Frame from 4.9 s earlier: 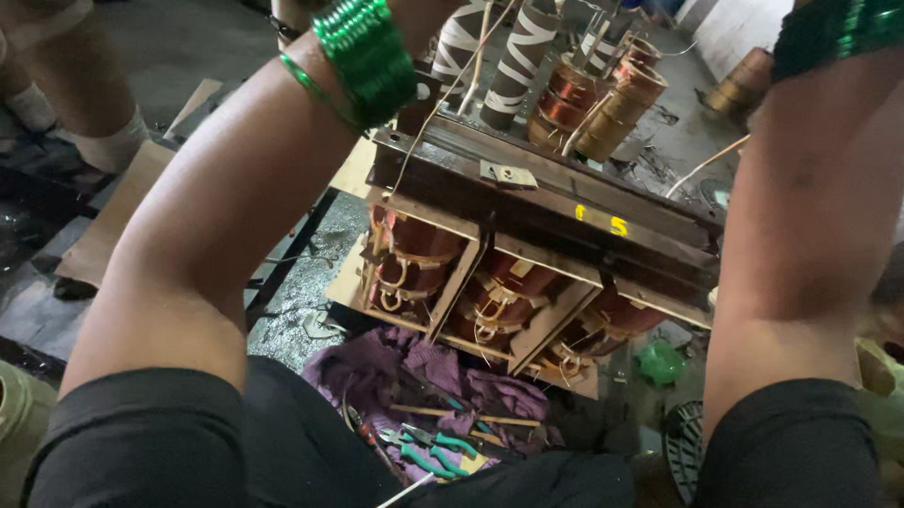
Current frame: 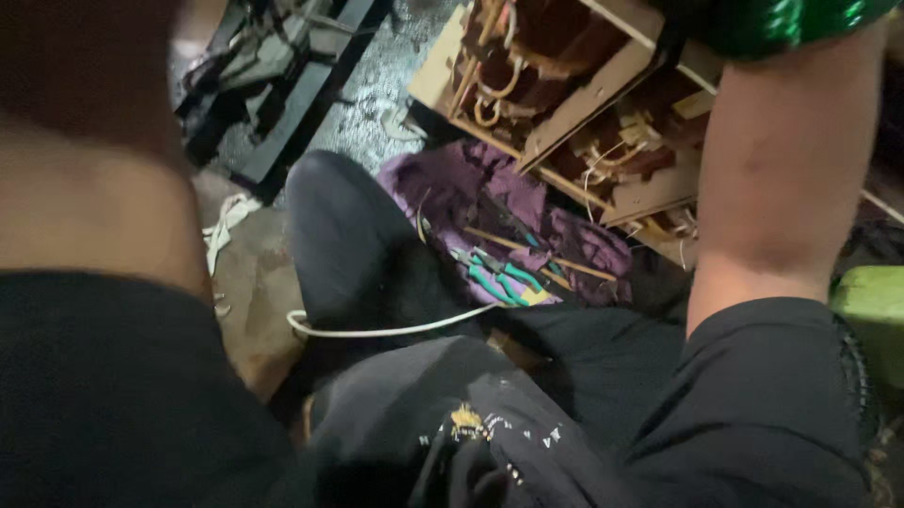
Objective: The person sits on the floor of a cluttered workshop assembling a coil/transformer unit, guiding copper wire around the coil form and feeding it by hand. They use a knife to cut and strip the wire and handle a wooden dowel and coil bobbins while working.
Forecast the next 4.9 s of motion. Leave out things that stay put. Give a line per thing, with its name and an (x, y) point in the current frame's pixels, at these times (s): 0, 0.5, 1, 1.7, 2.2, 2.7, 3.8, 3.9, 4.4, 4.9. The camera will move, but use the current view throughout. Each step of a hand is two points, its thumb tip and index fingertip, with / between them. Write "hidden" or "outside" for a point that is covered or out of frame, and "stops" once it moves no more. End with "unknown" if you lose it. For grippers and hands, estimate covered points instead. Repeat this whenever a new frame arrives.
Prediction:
yellowish wooden dowel: (540, 254) (540, 254) (529, 257) (556, 196) (605, 219) stops

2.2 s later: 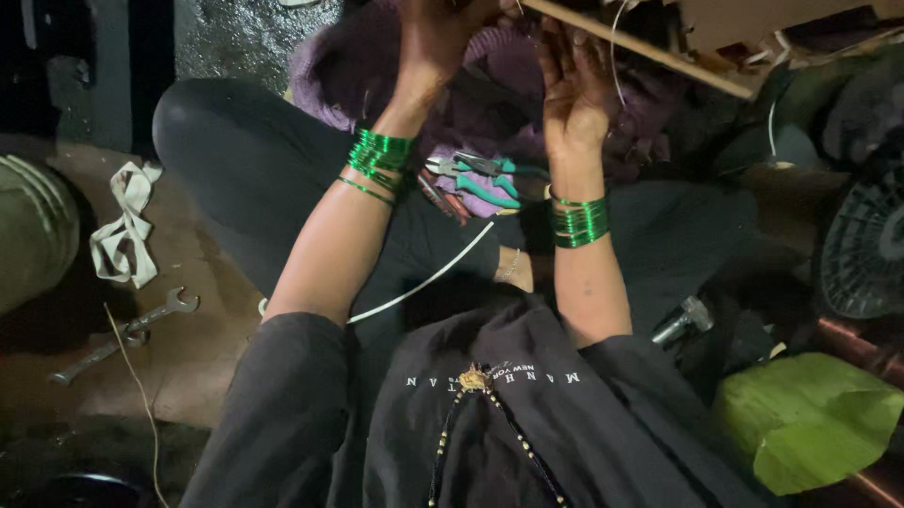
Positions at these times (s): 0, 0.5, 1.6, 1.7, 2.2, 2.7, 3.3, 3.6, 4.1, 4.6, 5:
yellowish wooden dowel: (629, 42) (628, 56) (631, 42) (631, 42) (625, 41) (627, 43) (623, 42) (631, 43) (708, 59) outside (698, 64)
right hand: (585, 52)/(586, 25) (582, 51)/(580, 27) (580, 45)/(590, 15) (582, 48)/(591, 16) (577, 42)/(590, 16) (576, 45)/(584, 17) (577, 40)/(581, 22) (575, 39)/(583, 21) (551, 25)/(572, 11) (544, 29)/(572, 5) (541, 55)/(567, 32)

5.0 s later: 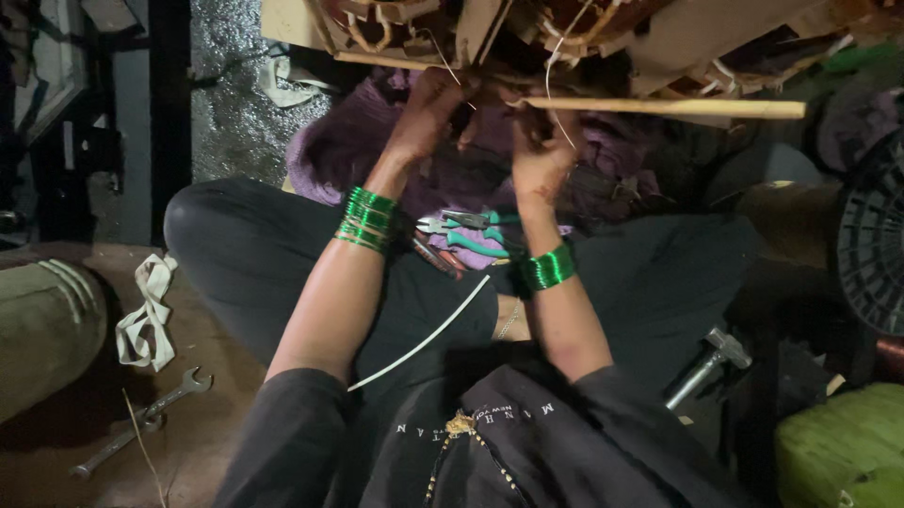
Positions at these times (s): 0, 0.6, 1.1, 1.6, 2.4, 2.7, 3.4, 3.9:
yellowish wooden dowel: (661, 107) (796, 169) outside (731, 180) (578, 97) (585, 96) (580, 97) (593, 99)
left hand: (470, 77)/(486, 95) (563, 55)/(558, 38) (628, 7)/(605, 4) (483, 117)/(489, 100) (449, 94)/(445, 58) (451, 81)/(450, 56) (435, 88)/(426, 59) (472, 87)/(499, 86)
right hand: (516, 120)/(536, 97) (682, 130)/(691, 123) (901, 82)/(901, 69) (670, 176)/(683, 171) (551, 98)/(558, 75) (548, 103)/(559, 75) (531, 102)/(545, 82) (529, 91)/(541, 71)

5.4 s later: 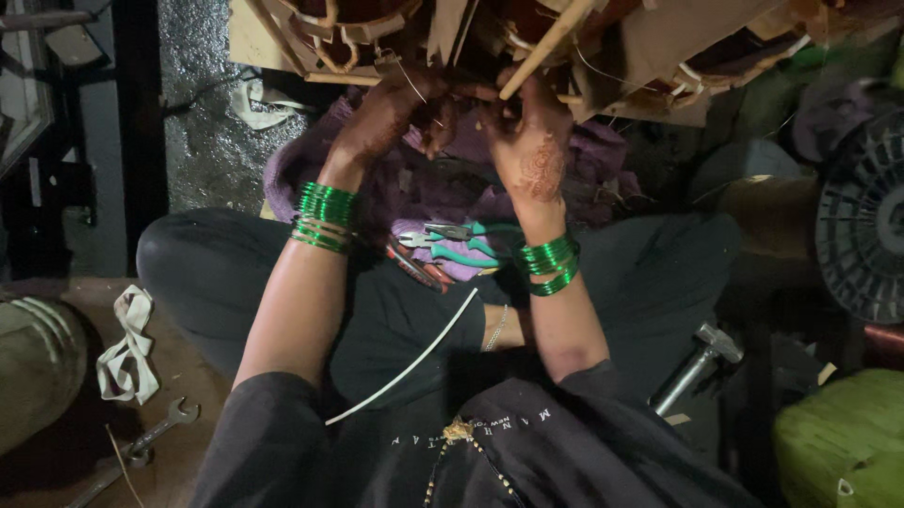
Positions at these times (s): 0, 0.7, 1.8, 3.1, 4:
yellowish wooden dowel: (558, 31) (557, 17) outside (335, 320) (404, 298)
teal-handled cutting pliers: (448, 248) (448, 248) (448, 248) (511, 219) (498, 271)
left hand: (440, 79)/(480, 97) (468, 94)/(491, 89) outside (406, 261)/(387, 253) (485, 253)/(467, 244)
right hand: (490, 101)/(503, 78) (492, 100)/(509, 73) (468, 81)/(485, 38) (546, 231)/(535, 213) (474, 282)/(469, 261)

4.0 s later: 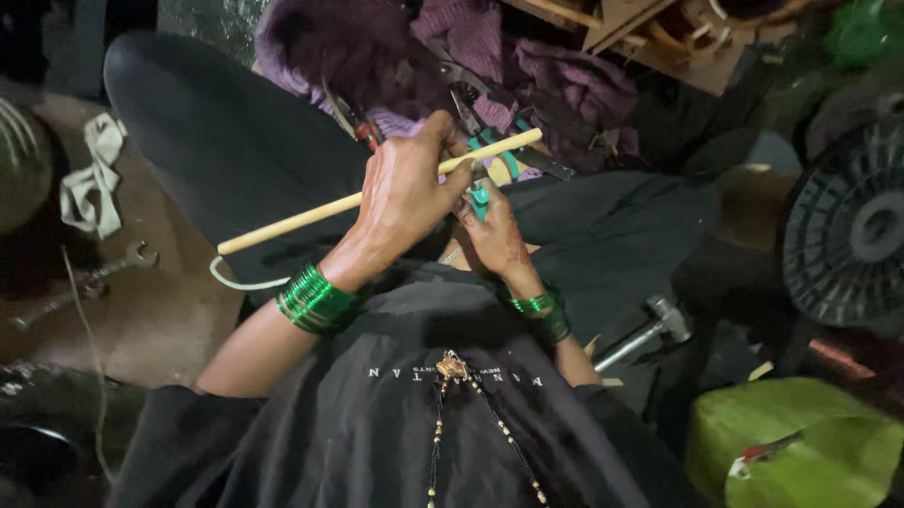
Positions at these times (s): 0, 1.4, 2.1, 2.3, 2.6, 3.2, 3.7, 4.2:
yellowish wooden dowel: (379, 192) (390, 197) (410, 110) stops
teal-handled cutting pliers: (477, 190) (552, 184) (536, 146) stops
long thin paper-covered copper wire: (96, 367) (96, 367) (96, 367) (72, 426) (133, 474) (448, 237) (364, 186) (333, 189)
left hand: (466, 160)/(450, 146) (427, 186)/(421, 194) (308, 134)/(300, 132) (141, 272)/(136, 277) (190, 191)/(176, 187) (444, 240)/(484, 227) (402, 135)/(423, 100) (353, 129)/(367, 85)
right hand: (452, 198)/(453, 178) (537, 205)/(538, 196) (540, 133)/(565, 116) (544, 137)/(568, 120) (521, 123)/(549, 107) (586, 161)/(594, 146) (565, 139)/(581, 114) (514, 167)/(509, 158)

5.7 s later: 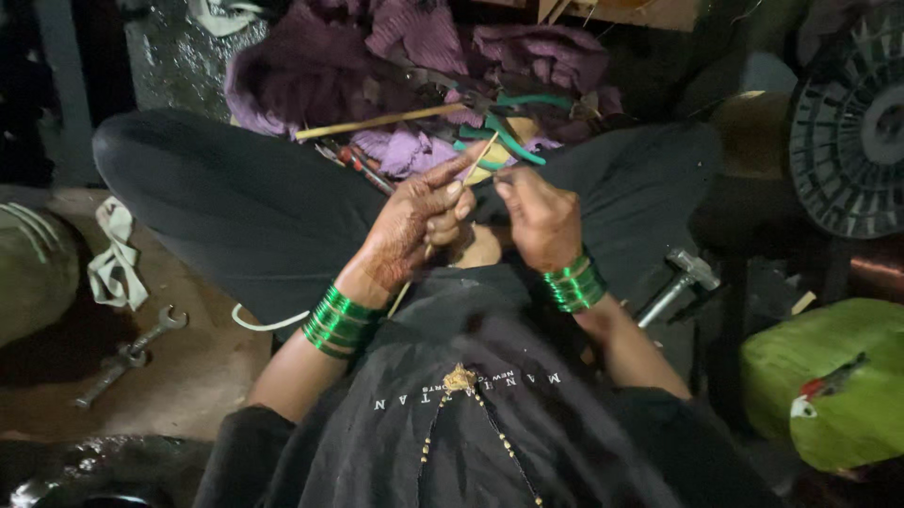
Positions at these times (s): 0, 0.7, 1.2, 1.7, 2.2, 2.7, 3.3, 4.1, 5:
long thin paper-covered copper wire: (431, 240) (432, 249) (430, 245) (432, 243) (409, 311) (383, 290) (394, 283) (362, 257) (345, 296)
small steel knife: (497, 175) (551, 110) (524, 125) (481, 115) (463, 231) (502, 181) (493, 135) hidden hidden
left hand: (458, 190)/(478, 150) (435, 192)/(453, 147) (432, 186)/(441, 135) (437, 187)/(443, 131) (437, 259)/(447, 205) (413, 217)/(433, 186) (421, 211)/(428, 161) (386, 243)/(383, 165) (408, 216)/(407, 211)
right hand: (509, 184)/(509, 177) (506, 184)/(504, 192) (522, 135)/(522, 139) (482, 153)/(480, 149) (504, 221)/(488, 233) (506, 187)/(502, 174) (507, 164)/(504, 168) (592, 145)/(595, 153) (508, 181)/(503, 191)

